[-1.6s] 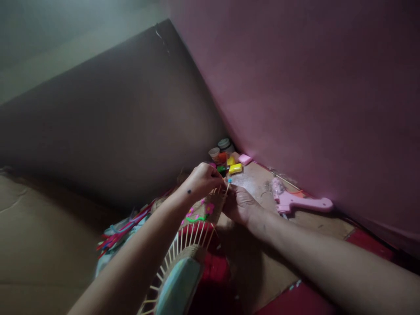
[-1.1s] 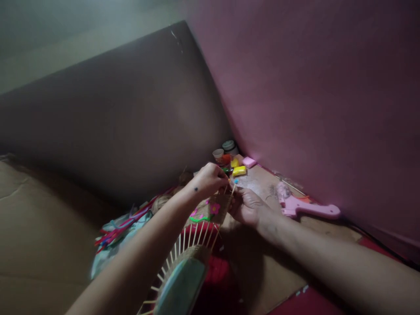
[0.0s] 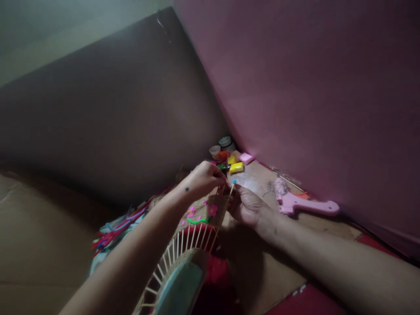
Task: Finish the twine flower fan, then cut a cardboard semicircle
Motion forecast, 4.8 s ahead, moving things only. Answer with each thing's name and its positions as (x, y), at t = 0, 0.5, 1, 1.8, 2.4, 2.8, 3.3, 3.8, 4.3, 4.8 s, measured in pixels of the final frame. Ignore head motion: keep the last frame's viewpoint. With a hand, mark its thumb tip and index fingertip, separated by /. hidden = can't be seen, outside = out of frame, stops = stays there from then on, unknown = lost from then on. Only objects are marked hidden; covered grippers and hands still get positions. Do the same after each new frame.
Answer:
orange pipe cleaner: hidden hidden hidden hidden hidden (189, 179) (208, 180) (226, 181) (213, 180) (200, 178)
left hand: (225, 182)/(227, 186) (226, 182)/(227, 185) (229, 181)/(228, 184) (227, 182)/(227, 190) (226, 181)/(228, 187) (220, 177)/(219, 181) (233, 175)/(233, 178) (223, 181)/(219, 184) (234, 178)/(234, 180) (227, 179)/(223, 182)

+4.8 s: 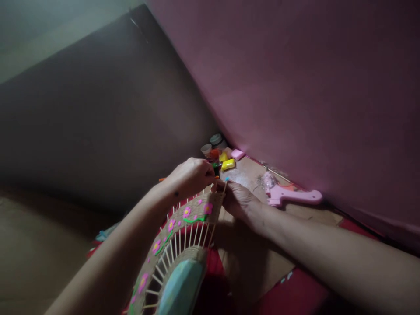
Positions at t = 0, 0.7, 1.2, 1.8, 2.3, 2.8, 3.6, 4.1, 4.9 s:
twine fan with pink flowers: (180, 240) (178, 244) (178, 247) (166, 279) (170, 275) (170, 269) (173, 271) (173, 272) (166, 270)
orange pipe cleaner: (187, 179) (213, 178) (185, 182) (203, 168) (208, 164) (202, 164) (198, 163) (199, 161) (244, 191)
scissors with orange and yellow handles: hidden hidden hidden (112, 297) (116, 289) (140, 247) (195, 221) (201, 218) (158, 205)
left hand: (214, 178)/(211, 181) (210, 180)/(208, 183) (211, 178)/(210, 182) (119, 262)/(122, 263) (114, 297)/(111, 293) (146, 253)/(144, 261) (192, 234)/(189, 235) (205, 230)/(207, 224) (170, 208)/(159, 218)
right hand: (217, 182)/(219, 180) (216, 184)/(219, 179) (216, 185)/(218, 182) (223, 188)/(223, 183) (225, 188)/(222, 182) (222, 188)/(224, 184) stops

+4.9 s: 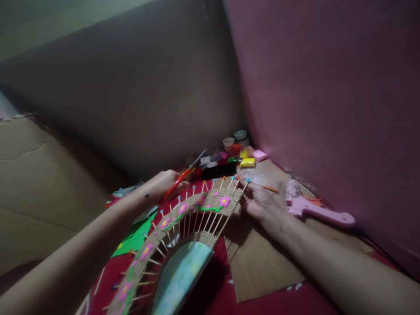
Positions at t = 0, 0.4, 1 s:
scissors with orange and yellow handles: (182, 178) (148, 206) (156, 210)
left hand: (189, 184)/(177, 191) (158, 208)/(149, 210) (158, 216)/(158, 206)

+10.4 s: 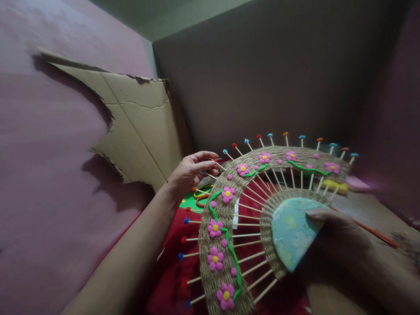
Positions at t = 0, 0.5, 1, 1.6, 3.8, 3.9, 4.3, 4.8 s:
twine fan with pink flowers: (260, 200) (259, 200) (260, 198) (263, 191) hidden hidden (286, 130) (255, 129)
left hand: (216, 164)/(216, 158) (218, 163)/(217, 162) (219, 160)/(218, 157) (247, 136)/(248, 136) (177, 153)/(180, 149) (228, 199)/(232, 197) (274, 180)/(267, 175) (245, 172)/(244, 169)

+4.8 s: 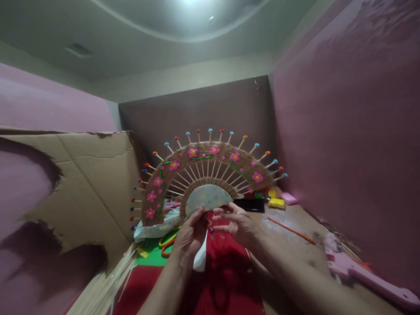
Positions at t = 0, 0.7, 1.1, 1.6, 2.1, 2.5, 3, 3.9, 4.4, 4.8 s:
twine fan with pink flowers: (207, 172) (192, 174) (192, 173) (199, 175) (204, 175) (209, 176) (223, 162) (225, 157) (221, 159) (220, 157)
left hand: (205, 209)/(204, 207) (194, 206)/(192, 205) (190, 207)/(191, 207) (196, 209)/(196, 208) (199, 210)/(199, 210) (206, 213)/(207, 212) (226, 241)/(230, 236) (223, 276)/(216, 276) (230, 228)/(231, 219) (236, 240)/(242, 244)
right hand: (221, 215)/(220, 205) (207, 269)/(205, 282) outside (206, 297)/(194, 296) (208, 281)/(201, 280) (225, 219)/(224, 215) (238, 199)/(239, 197) (243, 194)/(244, 193) (239, 196)/(238, 195) (241, 194)/(239, 192)

